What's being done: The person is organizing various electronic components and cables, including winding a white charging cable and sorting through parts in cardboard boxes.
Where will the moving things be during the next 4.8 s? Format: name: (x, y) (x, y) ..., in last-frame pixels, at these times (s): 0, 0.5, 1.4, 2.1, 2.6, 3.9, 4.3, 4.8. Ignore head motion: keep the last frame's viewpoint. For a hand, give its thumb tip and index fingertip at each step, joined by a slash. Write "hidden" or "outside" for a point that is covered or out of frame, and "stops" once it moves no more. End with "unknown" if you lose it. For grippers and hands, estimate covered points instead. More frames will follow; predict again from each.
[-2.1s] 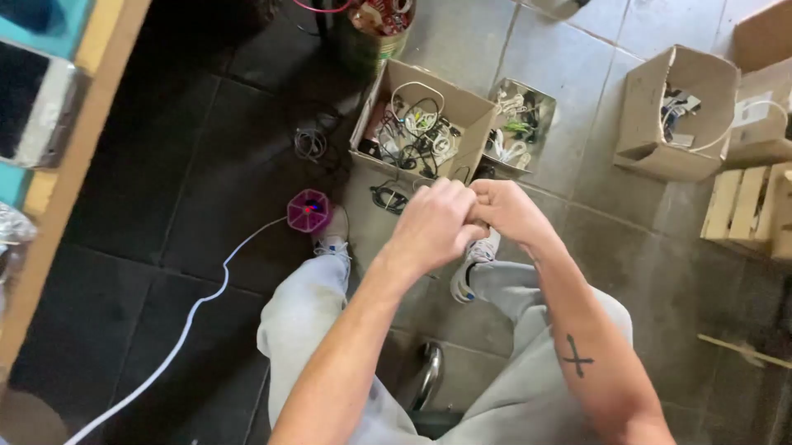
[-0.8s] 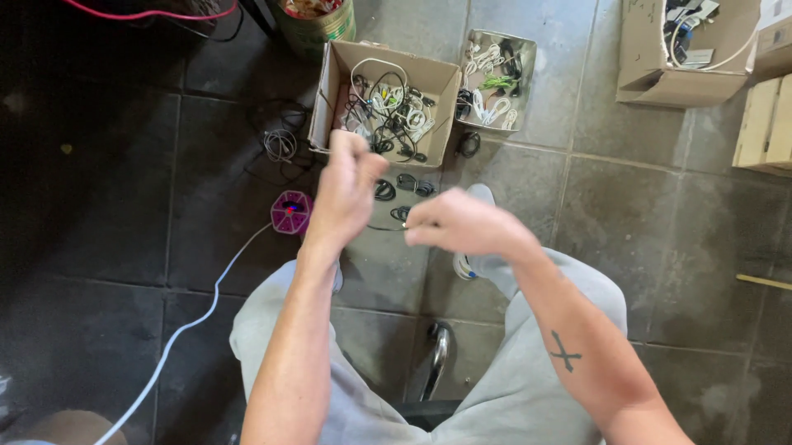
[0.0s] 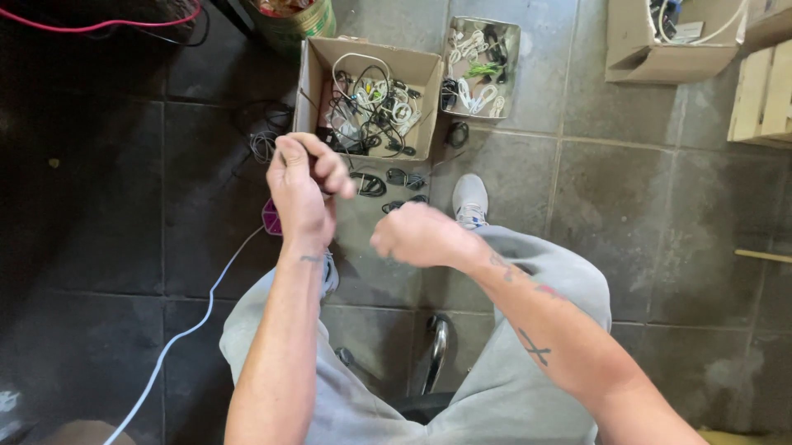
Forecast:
black cable: (319, 180) (367, 192) (365, 202) (265, 164) (355, 218) (372, 191) (374, 194) (368, 201)
left hand: (279, 136)/(317, 147) (392, 186)/(391, 208) (390, 208)/(382, 229) (253, 143)/(267, 151) (381, 240)/(372, 237) (413, 219)/(391, 186) (395, 220)/(384, 179) (382, 219)/(365, 176)
right hand: (394, 245)/(389, 253) (432, 136)/(434, 148) (439, 119)/(437, 139) (361, 273)/(367, 285) (410, 219)/(406, 220) (379, 201)/(380, 188) (373, 211)/(387, 182) (357, 212)/(362, 193)

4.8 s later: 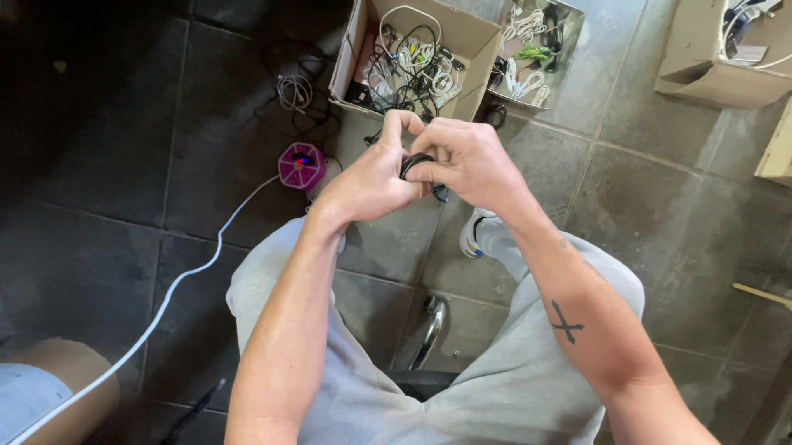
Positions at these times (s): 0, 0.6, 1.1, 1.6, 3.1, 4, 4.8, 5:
black cable: (417, 167) (300, 90) hidden hidden hidden hidden hidden hidden
white cable bundle tied with a band: (444, 84) (444, 84) (444, 84) (444, 84) (438, 133) (436, 146) (430, 143) (435, 133)
left hand: (427, 189)/(419, 139) (321, 112)/(271, 112) (415, 192)/(418, 190) (437, 220)/(437, 217) (432, 147)/(440, 113) (431, 119)/(432, 125) (423, 121)/(427, 117) (430, 126)/(431, 111)
right hand: (405, 176)/(413, 157) (475, 99)/(474, 93) (458, 117)/(463, 112) (454, 117)/(454, 122) (443, 145)/(448, 120) (447, 138)/(421, 118) (439, 138)/(414, 115) (445, 131)/(423, 126)

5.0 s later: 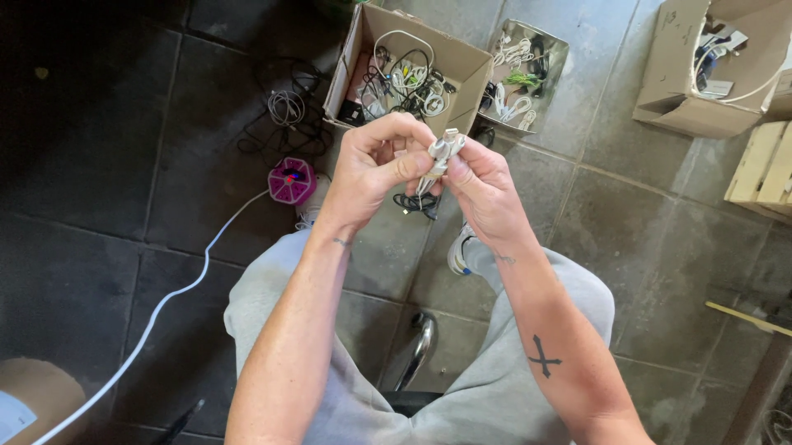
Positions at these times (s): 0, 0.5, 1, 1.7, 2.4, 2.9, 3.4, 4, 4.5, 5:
white cable bundle tied with a band: (438, 161) (446, 164) (438, 159) (449, 154) (446, 165) (438, 157) (436, 156) (433, 150) (437, 154) (497, 140)
left hand: (437, 158)/(438, 143) (440, 166)/(441, 154) (439, 157)/(436, 152) (449, 164)/(448, 138) (451, 177)/(453, 154) (442, 158)/(445, 142) (427, 139)/(437, 130) (427, 143)/(428, 124) (417, 143)/(416, 150) (413, 155)/(418, 154)
right hand: (449, 160)/(427, 153) (451, 148)/(431, 153) (451, 157)/(432, 146) (440, 160)/(452, 139) (444, 169)/(434, 142) (428, 175)/(428, 159) (433, 174)/(426, 153) (445, 167)/(429, 167) (470, 148)/(456, 143) (514, 134)/(509, 137)

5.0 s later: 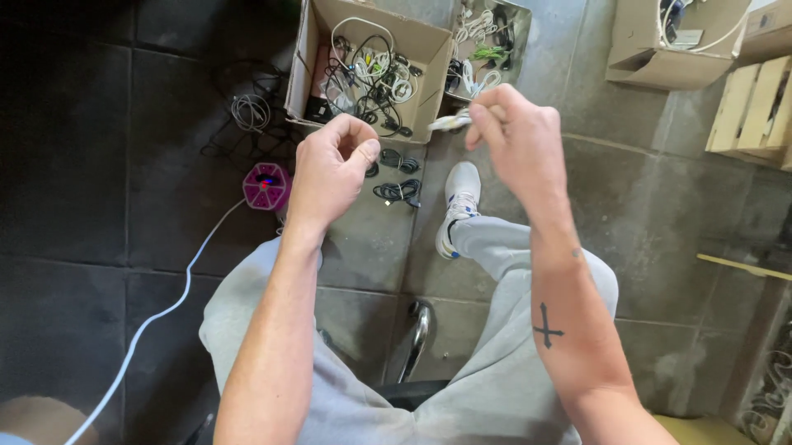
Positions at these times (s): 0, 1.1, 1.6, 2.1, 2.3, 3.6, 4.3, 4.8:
coiled white USB charging cable: (402, 90) (402, 90) (402, 90) (403, 106) (384, 105) (272, 110) (354, 125) (361, 138)
left hand: (373, 146)/(378, 144) (388, 171)/(389, 176) (420, 236)/(424, 226) (404, 232)/(406, 226) (382, 188)/(374, 180) (390, 148)/(395, 144) (380, 141)/(382, 118) (390, 152)/(387, 159)
right hand: (472, 112)/(468, 116) (485, 122)/(469, 120) (410, 110)/(413, 111) (424, 122)/(428, 122) (414, 104)/(412, 103) (402, 129)/(401, 91) (408, 131)/(406, 113) (397, 154)/(397, 125)

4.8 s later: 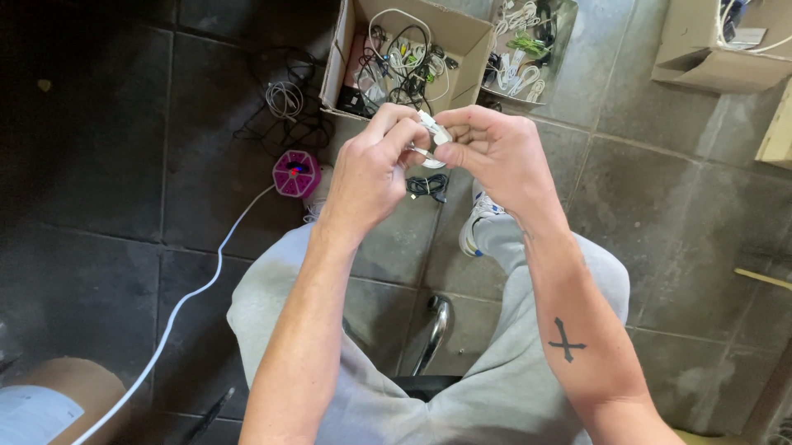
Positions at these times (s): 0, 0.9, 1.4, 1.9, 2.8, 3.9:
coiled white USB charging cable: (431, 140) (423, 141) (422, 142) (414, 146) (419, 120) (437, 103)
left hand: (427, 146)/(424, 154) (406, 131)/(410, 141) (417, 135)/(418, 144) (417, 138)/(421, 149) (428, 133)/(432, 127) (398, 123)/(399, 125)
right hand: (433, 149)/(435, 118) (441, 136)/(428, 105) (439, 150)/(440, 111) (442, 144)/(427, 102) (443, 129)/(452, 77) (443, 116)/(452, 66)

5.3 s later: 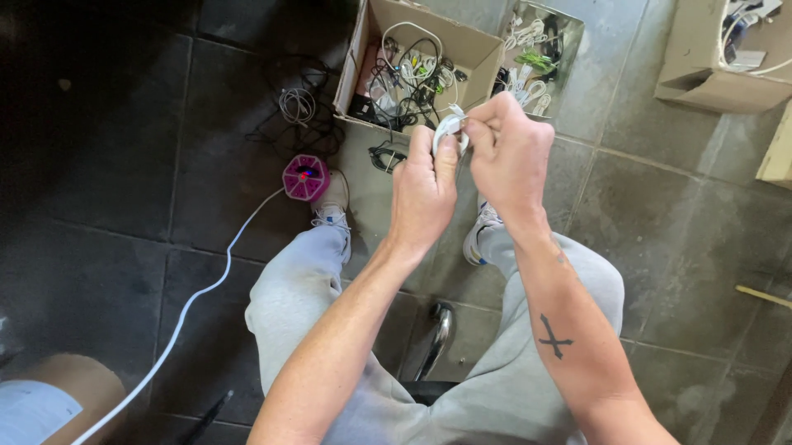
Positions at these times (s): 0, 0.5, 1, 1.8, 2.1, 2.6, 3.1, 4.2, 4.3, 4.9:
left hand: (446, 139)/(446, 155) (433, 138)/(441, 143) (425, 129)/(431, 154) (434, 135)/(444, 163) (441, 135)/(451, 160) (432, 130)/(442, 153) (433, 131)/(447, 142) (441, 139)/(442, 115) (439, 138)/(437, 120) (437, 137)/(437, 150)
right hand: (469, 121)/(469, 122) (480, 113)/(479, 120) (471, 117)/(451, 115) (467, 110)/(464, 123) (477, 110)/(467, 130) (466, 126)/(455, 122) (469, 107)/(458, 125) (475, 116)/(462, 130) (473, 112)/(462, 128) (470, 121)/(452, 132)

